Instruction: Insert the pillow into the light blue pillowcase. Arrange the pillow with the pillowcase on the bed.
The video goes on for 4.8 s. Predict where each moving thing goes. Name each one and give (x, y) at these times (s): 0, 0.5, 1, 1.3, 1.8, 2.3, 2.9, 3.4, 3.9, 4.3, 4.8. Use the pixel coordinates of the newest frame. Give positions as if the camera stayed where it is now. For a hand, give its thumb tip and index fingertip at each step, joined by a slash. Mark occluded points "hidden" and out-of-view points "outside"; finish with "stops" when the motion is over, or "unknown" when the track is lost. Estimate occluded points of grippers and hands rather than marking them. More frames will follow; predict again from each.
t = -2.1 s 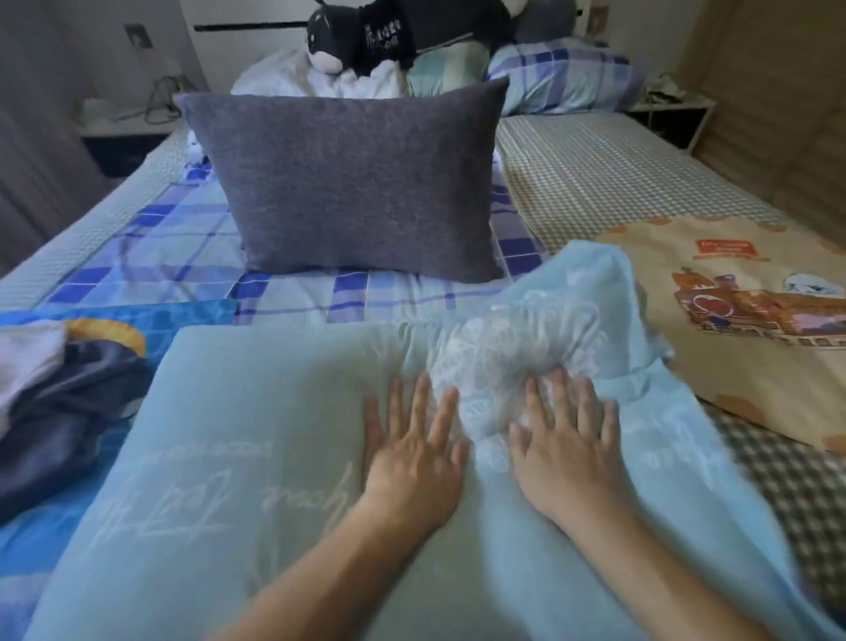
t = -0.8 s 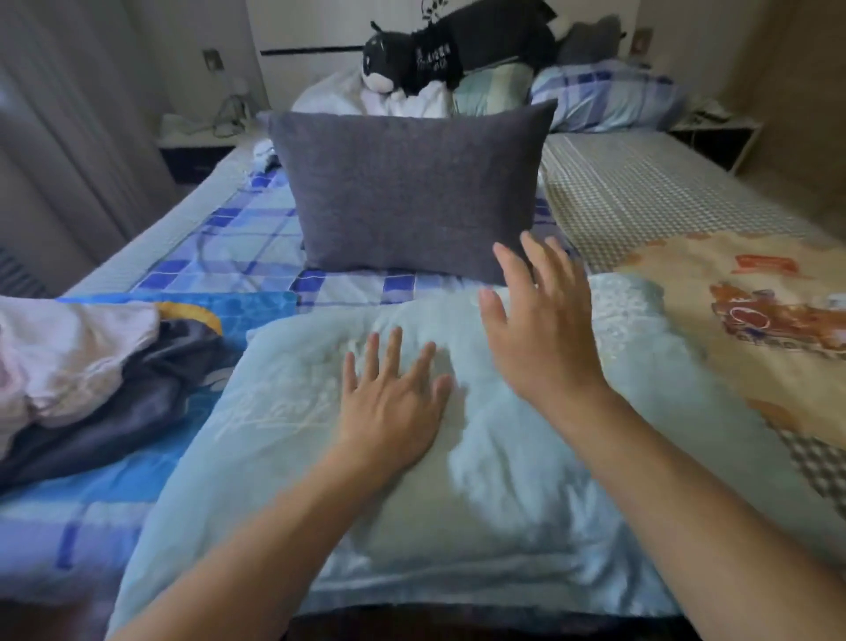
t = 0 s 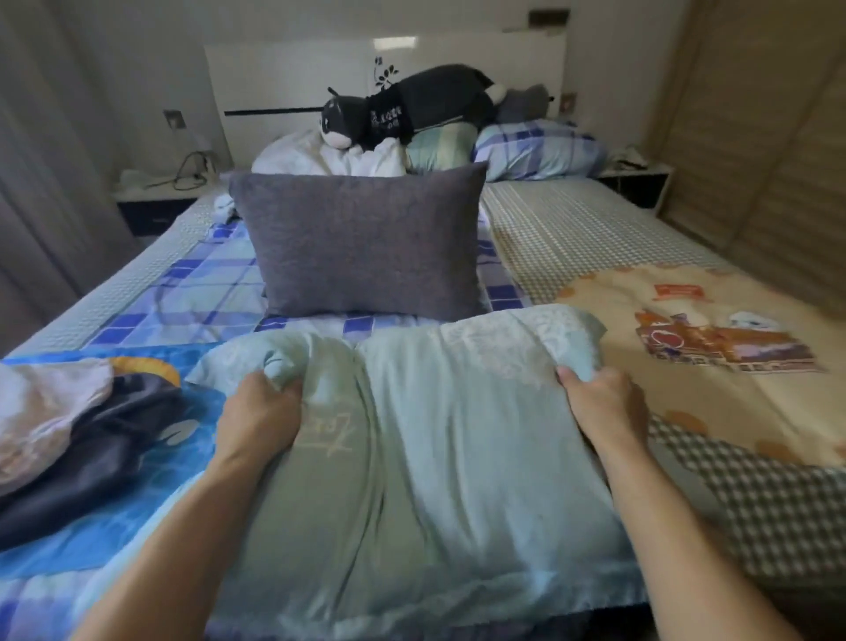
pillow in light blue pillowcase: (423, 463) (642, 290) (628, 227) (631, 239) (613, 243) stops
dark gray cushion: (364, 244) (364, 244) (364, 244) (364, 244) (364, 244) (370, 234) (409, 323) (426, 330) (439, 389) (429, 415) (419, 413)
left hand: (298, 376)/(278, 391) (551, 168)/(530, 168) (548, 262)/(522, 251) (521, 256)/(507, 264) (523, 303)/(518, 297) (331, 405)/(319, 393) (265, 391)/(246, 373) (389, 358)/(403, 380) (403, 410)/(404, 439) (466, 395)/(455, 399) (451, 411)/(435, 414)
right hand: (561, 363)/(587, 383) (784, 150)/(814, 157) (645, 257)/(662, 253) (638, 286)/(658, 278) (596, 292)/(590, 292) (432, 280)/(468, 277) (508, 303)/(519, 317) (585, 399)/(570, 405) (665, 470)/(670, 456) (667, 464)/(693, 431) (560, 327)/(585, 317)

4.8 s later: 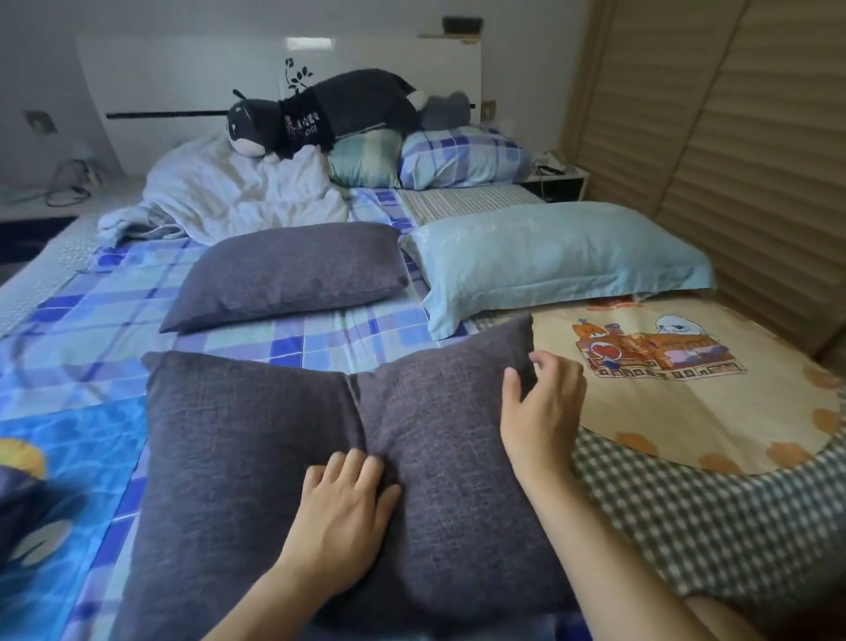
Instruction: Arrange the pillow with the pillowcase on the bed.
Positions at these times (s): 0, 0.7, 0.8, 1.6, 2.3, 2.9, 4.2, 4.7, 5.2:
dark gray cushion: (357, 482) (352, 496) (351, 491) (340, 513) (367, 486) (371, 480) (345, 491) (339, 482) (331, 470)
left hand: (394, 483)/(375, 486) (369, 487)/(355, 489) (380, 463)/(358, 464) (240, 405)/(219, 409) (101, 541)/(110, 568) outside (311, 507)/(304, 465) (373, 436)/(336, 400) (374, 460)/(357, 410)
right hand: (505, 371)/(530, 356) (393, 446)/(400, 464) (447, 420)/(454, 429) (486, 431)/(494, 453) (362, 410)/(384, 415) (366, 363)/(382, 368) (381, 439)/(386, 419) (452, 440)/(450, 444) (462, 522)/(456, 452)

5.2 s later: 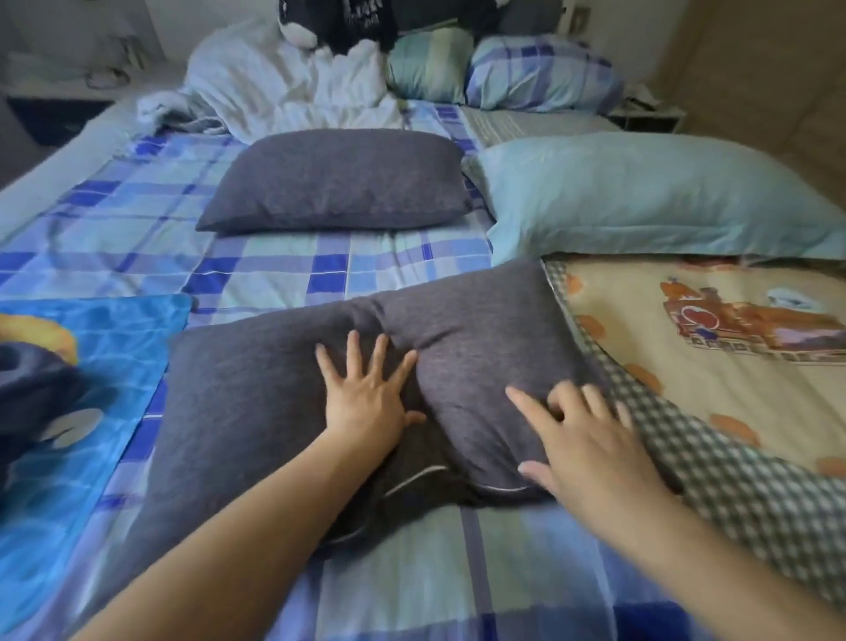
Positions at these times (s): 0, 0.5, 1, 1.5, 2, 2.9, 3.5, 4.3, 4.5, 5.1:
dark gray cushion: (377, 403) (387, 423) (384, 456) (582, 372) outside outside stops
dark gray cushion: (337, 178) (337, 178) (337, 178) (337, 178) (337, 178) (337, 178) (347, 177) (380, 418) (384, 423) (389, 420)
left hand: (424, 399)/(409, 341) (289, 224)/(279, 186) (289, 414)/(245, 372) (294, 296)/(263, 321) (645, 381)/(642, 364) (305, 326)/(294, 311) (302, 327)/(290, 314) (476, 503)/(495, 486) (613, 497)/(618, 481) (569, 527)/(579, 507)
right hand: (524, 484)/(524, 406) (409, 43)/outside (540, 349)/(591, 334) (704, 243)/(726, 267) (733, 334)/(765, 299) (443, 210)/(455, 217) (430, 187)/(436, 181) (689, 543)/(707, 539) (693, 516)/(690, 508) (701, 531)/(706, 524)

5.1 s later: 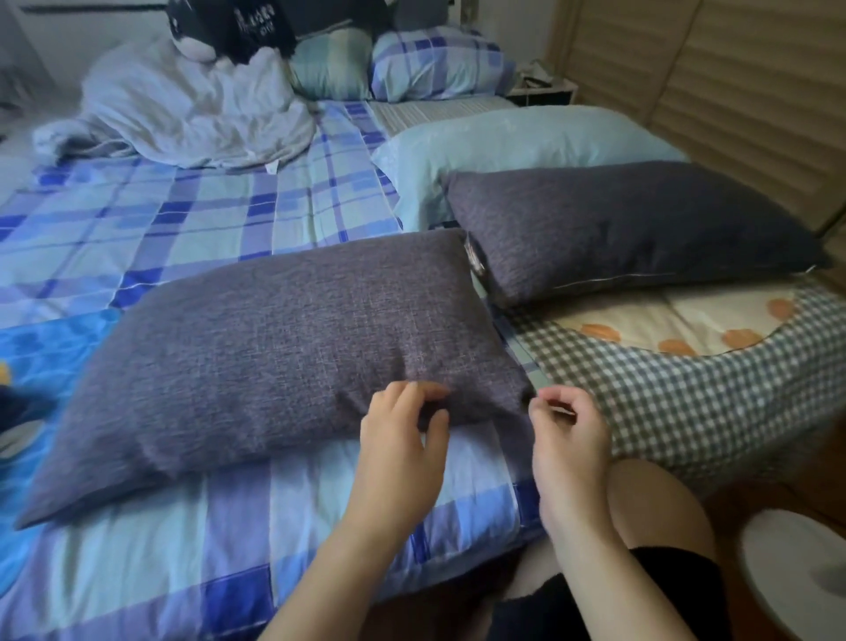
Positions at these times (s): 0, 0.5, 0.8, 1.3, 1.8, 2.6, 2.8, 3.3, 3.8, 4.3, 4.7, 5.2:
dark gray cushion: (284, 354) (275, 359) (273, 357) (268, 353) (276, 360) (276, 357) (277, 360) (276, 362) (281, 361) (280, 360) (291, 352) (330, 373)
left hand: (439, 411)/(447, 396) (474, 405)/(495, 393) (474, 376)/(481, 391) (439, 374)/(459, 377) (475, 371)/(463, 409) (472, 383)/(466, 394) (474, 385)/(483, 403) (487, 392)/(500, 402) (494, 404)/(510, 407) (455, 390)/(465, 348) (371, 409)/(377, 361) (15, 514)/(13, 513)
right hand: (539, 397)/(536, 389) (493, 403)/(482, 393) (482, 388)/(469, 379) (451, 379)/(442, 374) (484, 419)/(490, 429) (481, 396)/(484, 394) (476, 407)/(479, 397) (491, 410)/(484, 413) (513, 413)/(501, 411) (562, 419)/(550, 418) (492, 348)/(494, 326) (336, 339)/(348, 305)

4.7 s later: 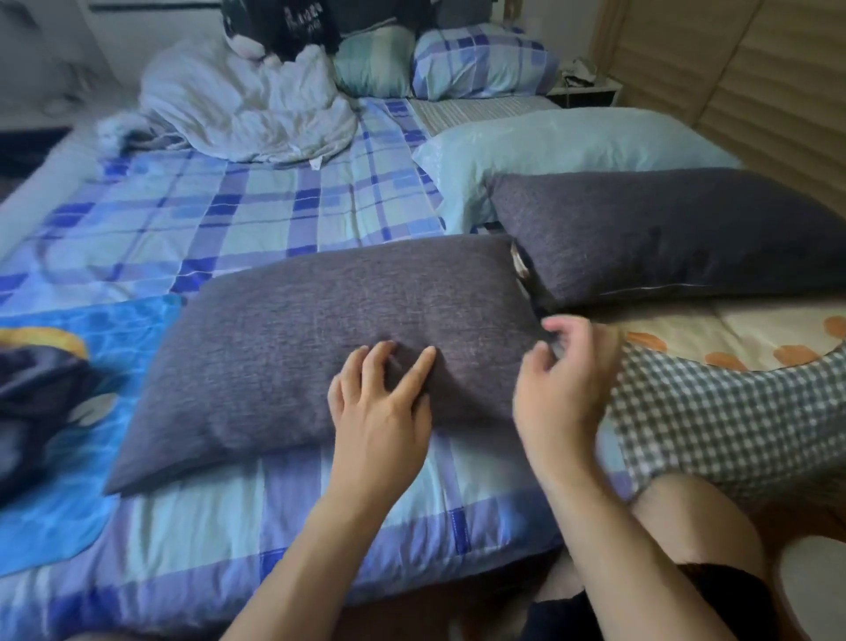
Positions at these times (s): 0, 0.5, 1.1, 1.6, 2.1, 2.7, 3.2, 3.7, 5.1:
dark gray cushion: (344, 344) (373, 366) (353, 387) (338, 402) (345, 386) (332, 390) (332, 384) (337, 388) (205, 125)
left hand: (419, 402)/(426, 356) (96, 477)/(92, 476) (154, 325)/(143, 306) (274, 467)/(275, 451) (213, 464)/(199, 469) (180, 359)/(187, 356) (252, 387)/(224, 350) (353, 374)/(334, 336) outside
right hand: (541, 349)/(545, 329) (383, 333)/(395, 300) (375, 354)/(392, 363) (378, 371)/(392, 364) (369, 352)/(384, 338) (267, 421)/(269, 374) (496, 322)/(501, 333) (588, 301)/(598, 324) outside

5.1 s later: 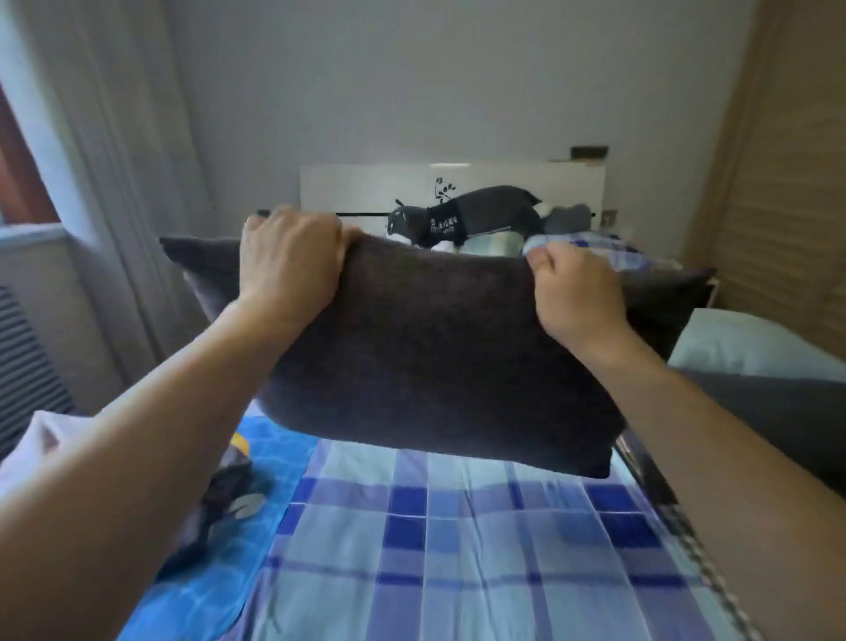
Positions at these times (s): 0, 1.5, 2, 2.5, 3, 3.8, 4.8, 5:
dark gray cushion: (780, 423) (780, 423) (780, 423) (780, 423) (780, 423) (659, 310) (433, 278) (435, 262)
dark gray cushion: (436, 350) (448, 532) (449, 525) (413, 328) (436, 305) stops
left hand: (350, 225)/(327, 247) (453, 492)/(440, 458) (344, 499)/(302, 477) (332, 309)/(307, 312) (405, 395)/(395, 377) (556, 251)/(557, 259) (417, 308)/(408, 297) (418, 291)/(415, 288)
right hand: (546, 238)/(543, 277) (455, 407)/(457, 377) (569, 499)/(634, 511) (496, 299)/(526, 303) (482, 388)/(489, 371) (756, 348)/(745, 376) (488, 306)/(486, 315) (494, 285)/(491, 296)

